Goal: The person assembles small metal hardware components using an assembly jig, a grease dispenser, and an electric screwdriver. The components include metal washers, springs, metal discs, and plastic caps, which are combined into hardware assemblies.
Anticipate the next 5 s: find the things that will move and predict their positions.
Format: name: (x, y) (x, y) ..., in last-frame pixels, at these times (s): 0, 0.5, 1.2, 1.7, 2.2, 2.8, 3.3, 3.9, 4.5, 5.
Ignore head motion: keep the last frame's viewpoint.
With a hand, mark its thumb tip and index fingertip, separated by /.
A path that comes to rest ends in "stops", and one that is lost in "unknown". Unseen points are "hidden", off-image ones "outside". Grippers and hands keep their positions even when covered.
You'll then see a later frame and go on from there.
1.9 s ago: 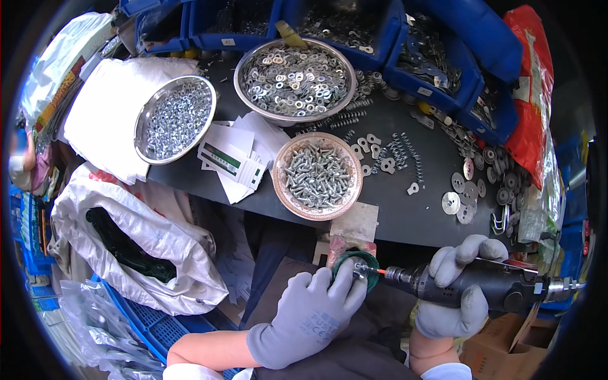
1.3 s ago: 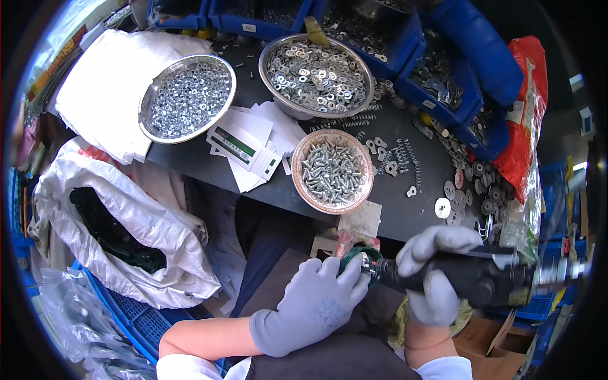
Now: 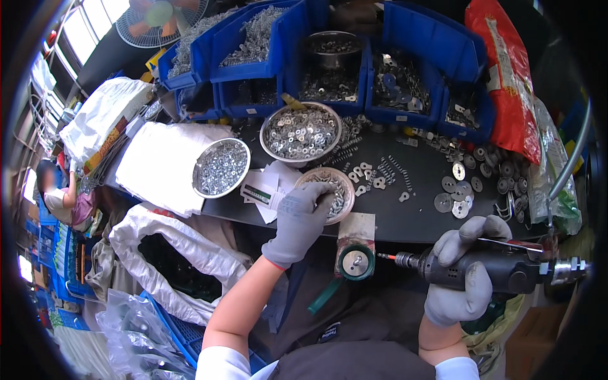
black power screwdriver: (483, 269) (477, 287) (467, 273) (447, 256) (459, 263) (464, 262) (474, 262) (464, 274) (470, 270) (428, 262)
small silver screw: (331, 193) (364, 266) (362, 282) (361, 269) hidden hidden hidden hidden hidden hidden
small silver screw: hidden hidden hidden hidden hidden hidden (324, 184) (355, 272) (359, 286) (348, 264)
left hand: (330, 199)/(331, 189) (353, 265)/(359, 255) (349, 293)/(354, 279) (328, 287)/(329, 250) (267, 158)/(265, 148) (334, 209)/(338, 200) (322, 193)/(322, 186) (343, 270)/(350, 263) (345, 293)/(351, 287) (312, 290)/(318, 275)
right hand: (475, 269)/(487, 210) (489, 301)/(499, 220) (507, 263)/(496, 213) (471, 244)/(464, 208) (485, 252)/(479, 219) (475, 259)/(471, 223) (496, 260)/(493, 215) (501, 284)/(499, 209) (511, 268)/(497, 208) (437, 266)/(443, 215)

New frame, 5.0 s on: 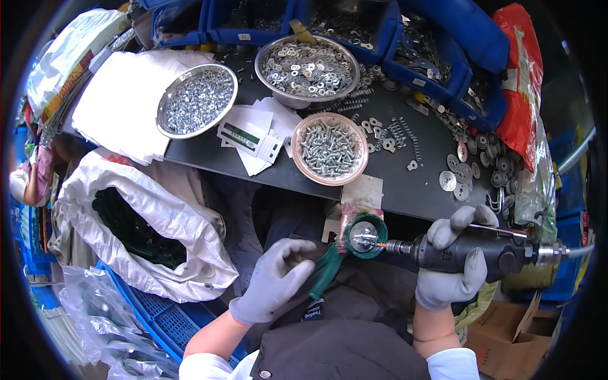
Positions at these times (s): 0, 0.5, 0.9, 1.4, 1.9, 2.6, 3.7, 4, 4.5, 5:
black power screwdriver: (470, 253) (433, 275) (510, 282) (514, 222) (513, 202) stops
green caulking gun handle with rod: (357, 243) (352, 246) (357, 243) (367, 250) (367, 250) (367, 250) (367, 250) (367, 250) (367, 250) (334, 255)
left hand: (304, 266)/(309, 246) (338, 277)/(330, 303) (337, 276)/(340, 299) (310, 81)/(302, 73) (294, 64)/(293, 54) (374, 235)/(367, 230) (302, 162)/(304, 150) (354, 244)/(371, 234) (331, 243)/(351, 225) (316, 204)/(315, 197)
right hand: (477, 258)/(483, 202) (388, 267)/(410, 223) (500, 270)/(518, 191) (477, 235)/(487, 229) (480, 170)/(494, 160) (481, 154)/(484, 142) (372, 256)/(376, 225) (364, 255)/(371, 224) (422, 254)/(427, 242) (384, 257)/(385, 222)

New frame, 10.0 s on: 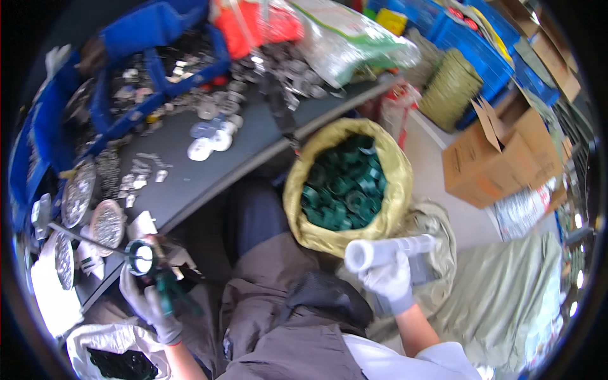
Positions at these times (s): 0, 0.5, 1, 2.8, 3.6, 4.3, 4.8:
green caulking gun handle with rod: (152, 269) (169, 268) (168, 287) (159, 343) (121, 337) (131, 338) (146, 318)
translucent plastic barrel tube: (389, 250) hidden (108, 134) (255, 292) (202, 278) (198, 254) (84, 312)
green plastic end cap: hidden hidden hidden (356, 246) (286, 209) (310, 153) hidden
left hand: (146, 283)/(127, 268) (183, 259)/(156, 239) (176, 264)/(144, 232) (185, 347)/(173, 313) (145, 335)/(119, 314) (158, 317)/(125, 292) (81, 316)/(84, 295)

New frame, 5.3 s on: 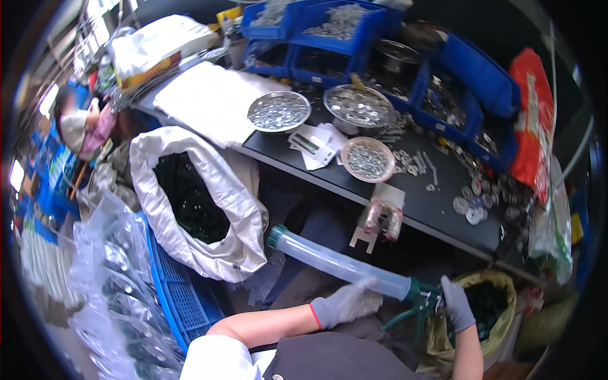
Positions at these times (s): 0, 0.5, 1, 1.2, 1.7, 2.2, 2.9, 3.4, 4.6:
green and white label sticker: (307, 144) (307, 144) (321, 139) (325, 129) (333, 170) (347, 229) (357, 274) (351, 272) (341, 273)
left hand: (376, 277)/(382, 287) (323, 198)/(320, 186) (325, 170)/(318, 152) (323, 166)/(317, 148) (342, 196)/(348, 192) (359, 253)/(364, 247) (298, 243)/(300, 218) (321, 288)/(335, 272) (369, 287)/(377, 271)
right hand: (441, 286)/(439, 293) (326, 163)/(334, 146) (328, 141)/(332, 138) (336, 136)/(339, 136) (360, 200)/(359, 178) (368, 250)/(368, 241) (367, 303)/(370, 280) (358, 303)/(364, 279) (394, 300)/(399, 280)

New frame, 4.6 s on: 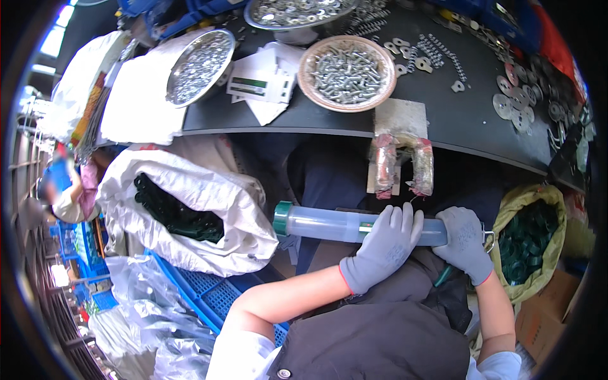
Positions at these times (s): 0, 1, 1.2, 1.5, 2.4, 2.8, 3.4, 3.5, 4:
green caulking gun handle with rod: (465, 242) outside outside (226, 105) (170, 142) (142, 130) (139, 77) (155, 61) (91, 99)
translucent plastic barrel tube: (361, 227) (427, 112) (424, 127) (337, 167) (264, 165) (247, 133) (300, 105) (334, 95) (320, 166)
green plastic end cap: (282, 218) (392, 310) hidden hidden hidden (412, 209) (468, 225) (497, 228) hidden
clear plastic packaging bag: hidden (125, 108) (125, 108) (125, 108) (121, 109) (103, 117) (67, 132) (68, 124) (56, 140)
left hand: (405, 236)/(411, 214) (225, 130)/(217, 108) (182, 131)/(179, 123) (180, 128)/(178, 128) (146, 120)/(154, 119) (131, 109)/(128, 111) (111, 126)/(106, 129) (96, 133)/(90, 136) (175, 158)/(163, 140)
right hand: (439, 243)/(441, 217) (397, 225)/(412, 159) (409, 244)/(411, 181) (382, 276)/(376, 192) (278, 216)/(288, 178) (264, 175)/(275, 148) (348, 101)/(300, 138) (399, 92)/(330, 130) (362, 204)/(307, 188)

